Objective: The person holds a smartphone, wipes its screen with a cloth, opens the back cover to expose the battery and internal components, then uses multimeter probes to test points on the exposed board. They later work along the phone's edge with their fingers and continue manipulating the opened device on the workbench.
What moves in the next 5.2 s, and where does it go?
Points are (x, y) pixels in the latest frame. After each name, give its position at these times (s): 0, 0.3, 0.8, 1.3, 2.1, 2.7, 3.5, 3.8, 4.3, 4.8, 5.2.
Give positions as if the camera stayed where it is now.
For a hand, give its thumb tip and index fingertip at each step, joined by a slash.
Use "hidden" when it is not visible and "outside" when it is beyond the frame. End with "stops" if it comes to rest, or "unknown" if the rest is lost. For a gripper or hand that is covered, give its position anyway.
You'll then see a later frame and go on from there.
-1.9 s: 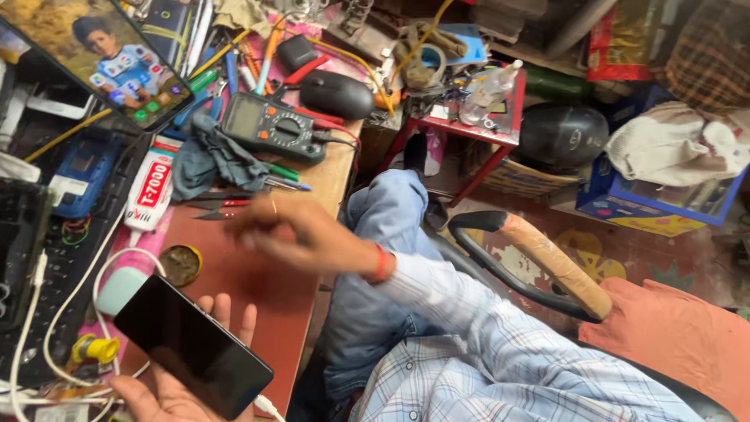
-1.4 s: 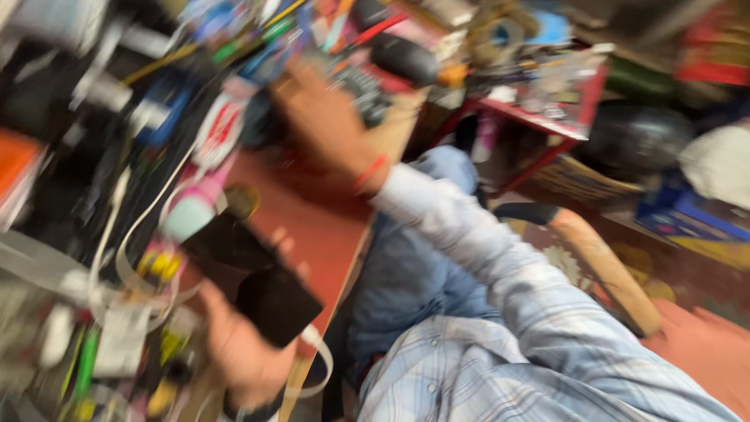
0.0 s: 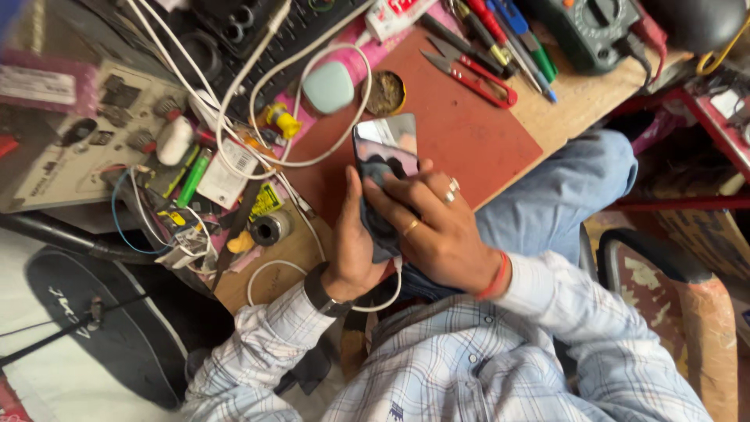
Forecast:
black smartphone with open back: (387, 176) (378, 189) (384, 174) (382, 176) (376, 175) (378, 176) (381, 175) (379, 176) (368, 176) (379, 162) (331, 186)
dark grey-blue cloth: (382, 202) (390, 166) (384, 185) (395, 192) (387, 213) (389, 222) (423, 253) (496, 108) stops
white charging cable: (389, 301) (388, 304) (391, 301) (392, 301) (390, 300) (391, 299) (393, 298) (398, 299) (400, 297) (403, 288) (400, 299)
left hand: (349, 171)/(419, 165) (346, 181)/(400, 161) (347, 170)/(398, 152) (343, 170)/(402, 154) (336, 165)/(401, 152) (333, 167)/(399, 153) (337, 165)/(400, 143) (335, 166)/(394, 138) (318, 171)/(388, 145) (358, 190)/(361, 142) (341, 230)/(372, 156)
right hand: (393, 213)/(365, 173) (397, 182)/(381, 130) (376, 201)/(356, 155) (388, 198)/(373, 156) (388, 244)/(367, 208) (398, 255)/(380, 225) (436, 271)/(413, 241) (503, 124)/(513, 94) (432, 230)/(413, 213) (428, 241)/(422, 211) (403, 265)/(413, 245)

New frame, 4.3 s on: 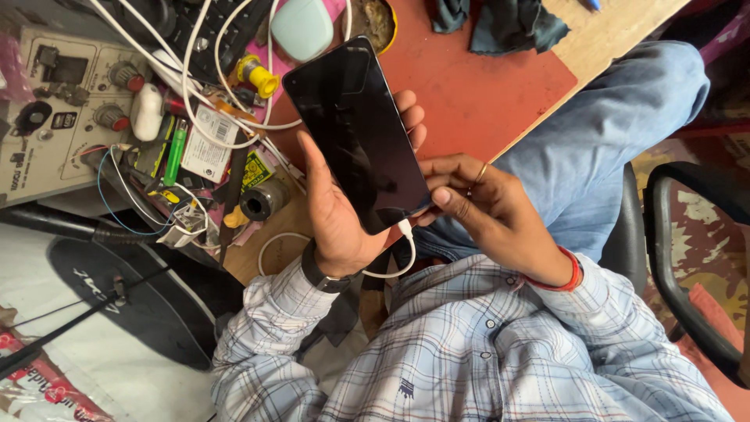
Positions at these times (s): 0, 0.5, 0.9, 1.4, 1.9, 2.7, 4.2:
black smartphone with open back: (357, 135) (367, 118) (307, 156) (305, 166) (304, 165) (299, 176) (390, 133)
white charging cable: (403, 270) (404, 262) (396, 279) (407, 279) (407, 271) (386, 291) (269, 244)
left hand: (297, 135)/(379, 95) (339, 157)/(346, 94) (321, 209)/(355, 112) (327, 233)/(354, 118) (338, 238)/(350, 137) (301, 258)/(343, 137) (451, 223)/(398, 130)
right hand: (439, 192)/(416, 173) (433, 205)/(425, 171) (405, 234)/(414, 213) (395, 234)/(404, 214) (392, 226)/(403, 207) (406, 259)/(442, 218) (465, 173)/(448, 136)

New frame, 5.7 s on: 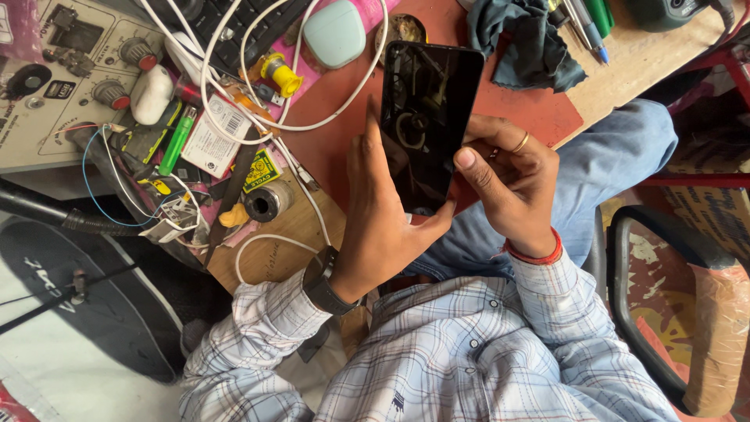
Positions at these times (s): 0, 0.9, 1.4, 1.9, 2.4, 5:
black smartphone with open back: (428, 127) (447, 109) (447, 108) (445, 112) (444, 116) (448, 131)
left hand: (456, 199)/(367, 102) (455, 200)/(390, 104) (448, 198)/(391, 113) (449, 199)/(390, 112) (466, 203)/(400, 112) (453, 197)/(401, 129)
right hand: (464, 153)/(459, 128) (481, 144)/(483, 115) stops

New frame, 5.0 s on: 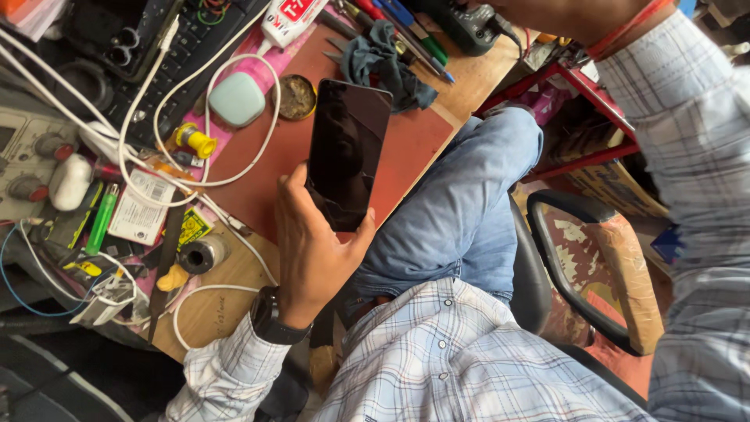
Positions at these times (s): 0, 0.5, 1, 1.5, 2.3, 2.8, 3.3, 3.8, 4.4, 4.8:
black smartphone with open back: (348, 155) (339, 154) (329, 153) (285, 149) (304, 158) (361, 163) (345, 163) stops
white charging cable: (211, 287) (217, 286) (219, 284) (220, 286) (361, 287) stops
left hand: (370, 209)/(308, 161) (369, 207)/(309, 163) (370, 210)/(312, 163) (356, 214)/(305, 175) (334, 240)/(328, 161) (333, 199)/(360, 195) (334, 185)/(312, 160) (339, 192)/(307, 158) (342, 194)/(310, 158) (344, 192)/(315, 155)

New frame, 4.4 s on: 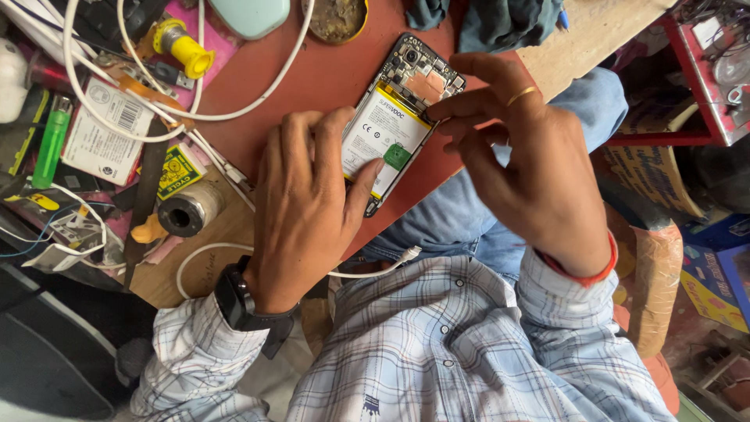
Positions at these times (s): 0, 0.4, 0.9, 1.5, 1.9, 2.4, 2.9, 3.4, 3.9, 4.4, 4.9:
left hand: (377, 163)/(345, 109) (380, 161)/(352, 107) (379, 163)/(357, 111) stops
right hand: (476, 135)/(464, 58) (483, 108)/(467, 43) (472, 132)/(477, 47) (469, 127)/(478, 41) (468, 130)/(470, 45) (485, 115)/(476, 42) (461, 114)/(453, 99) (455, 138)/(435, 112) (454, 120)/(433, 105) (465, 127)/(442, 112) (455, 139)/(439, 114)

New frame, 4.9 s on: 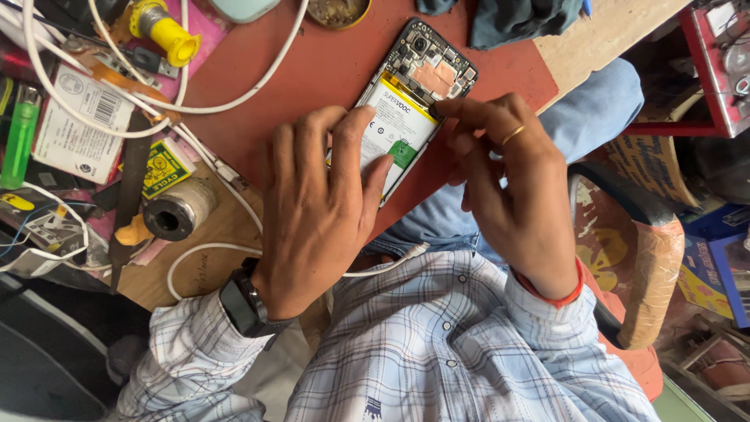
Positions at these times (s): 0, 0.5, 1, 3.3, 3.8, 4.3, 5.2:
red multimeter probe with lead: hidden hidden hidden (644, 139) outside (565, 202) (412, 180)
black multimeter probe with lead: hidden hidden hidden (626, 106) outside (491, 157) (604, 181)
left hand: (386, 160)/(362, 105) (391, 158)/(381, 110) (417, 167)/(440, 114) unknown
right hand: (465, 136)/(448, 109) (470, 126)/(447, 91) (477, 129)/(471, 112) (676, 229)/(680, 231) outside/(741, 147) (458, 248)/(448, 220) (567, 176)/(621, 158)

